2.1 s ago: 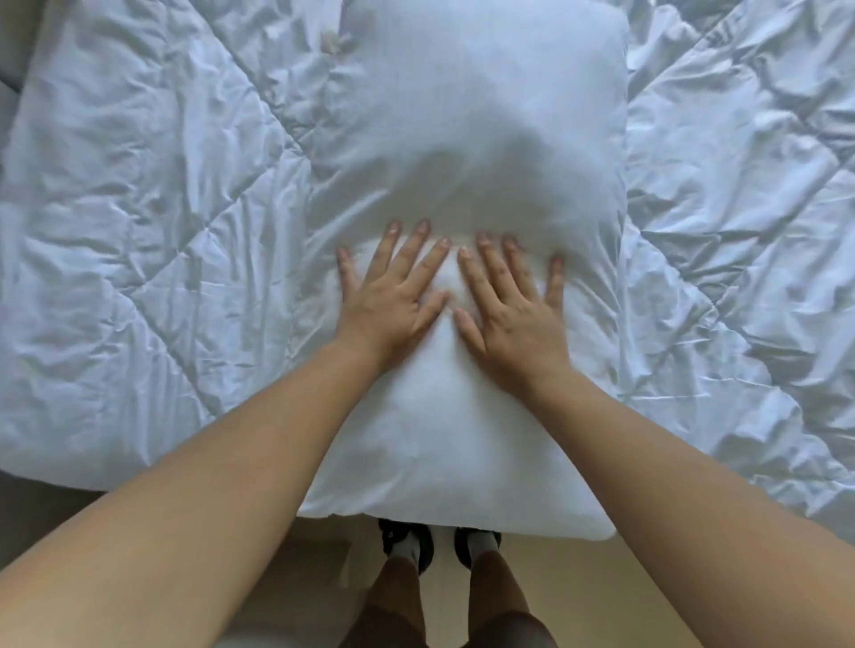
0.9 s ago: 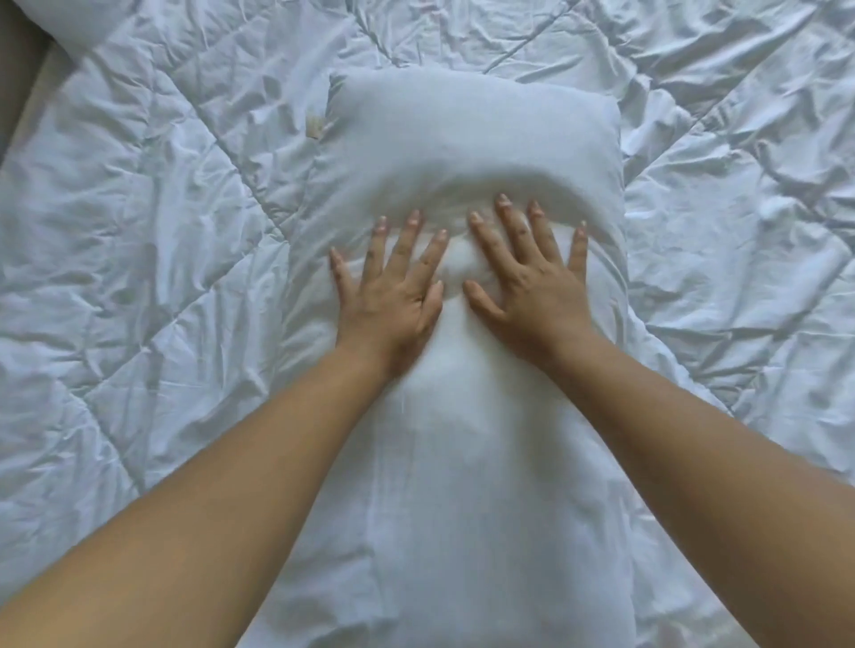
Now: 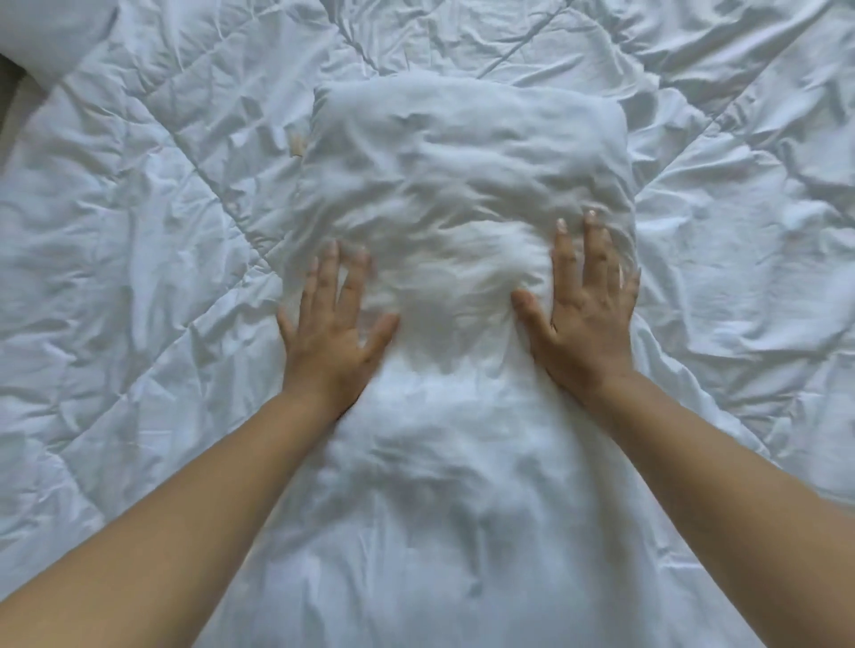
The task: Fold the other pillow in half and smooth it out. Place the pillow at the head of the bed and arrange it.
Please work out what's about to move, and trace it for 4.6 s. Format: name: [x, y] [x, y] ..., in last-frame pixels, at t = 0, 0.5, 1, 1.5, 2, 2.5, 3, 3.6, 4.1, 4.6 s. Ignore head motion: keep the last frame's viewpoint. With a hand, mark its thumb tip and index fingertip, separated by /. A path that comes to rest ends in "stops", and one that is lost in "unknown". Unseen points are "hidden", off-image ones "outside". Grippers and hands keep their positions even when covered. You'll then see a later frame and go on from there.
left hand: [395, 312]/[363, 250] [452, 213]/[417, 145] [445, 207]/[415, 151] [453, 160]/[412, 114] [459, 327]/[372, 263] [430, 636]/[333, 527] outside/[317, 587] [301, 592]/[229, 541] [306, 566]/[307, 547] [308, 539]/[315, 541]
right hand: [517, 288]/[559, 225] [473, 217]/[532, 135] [462, 203]/[512, 135] [458, 170]/[531, 114] [475, 306]/[568, 246] [478, 625]/[581, 514] outside/[567, 551] [295, 499]/[278, 417] [276, 304]/[307, 264] [299, 279]/[335, 230]

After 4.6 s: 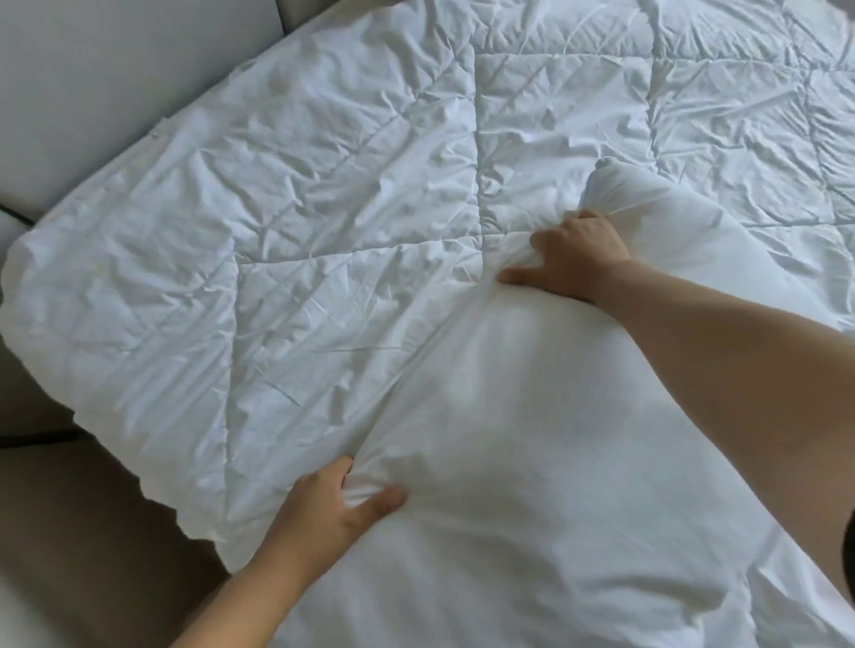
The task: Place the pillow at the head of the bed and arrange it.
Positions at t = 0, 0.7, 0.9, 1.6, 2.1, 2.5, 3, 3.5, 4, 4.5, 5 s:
white pillow with a small tag: [554, 434] [349, 264] [232, 160] outside [55, 0] stops
left hand: [407, 487]/[377, 484] [55, 264]/[101, 273] outside outside outside outside outside outside outside [70, 203]/outside outside
right hand: [502, 277]/[545, 257] outside outside outside outside outside outside outside outside [194, 58]/outside [280, 13]/outside

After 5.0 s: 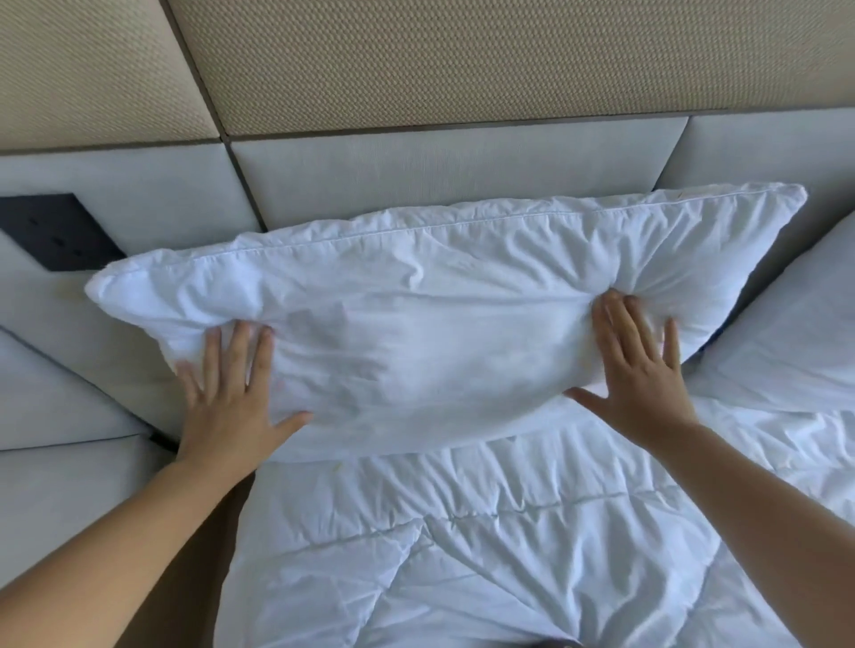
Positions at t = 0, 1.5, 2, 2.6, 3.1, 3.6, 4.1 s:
white pillow with a small tag: [448, 325] [431, 319] [468, 311] [497, 306] [498, 313] stops
left hand: [313, 410]/[265, 333] [698, 246]/[650, 198] [747, 217]/[705, 163] [786, 221]/[749, 169] [599, 280]/[605, 215] [346, 316]/[329, 234] [361, 341]/[274, 355]
right hand: [571, 387]/[608, 304] [721, 277]/[697, 281] [754, 264]/[730, 284] [804, 262]/[782, 270] [697, 264]/[783, 228] [626, 230]/[757, 189] [659, 294]/[723, 341]

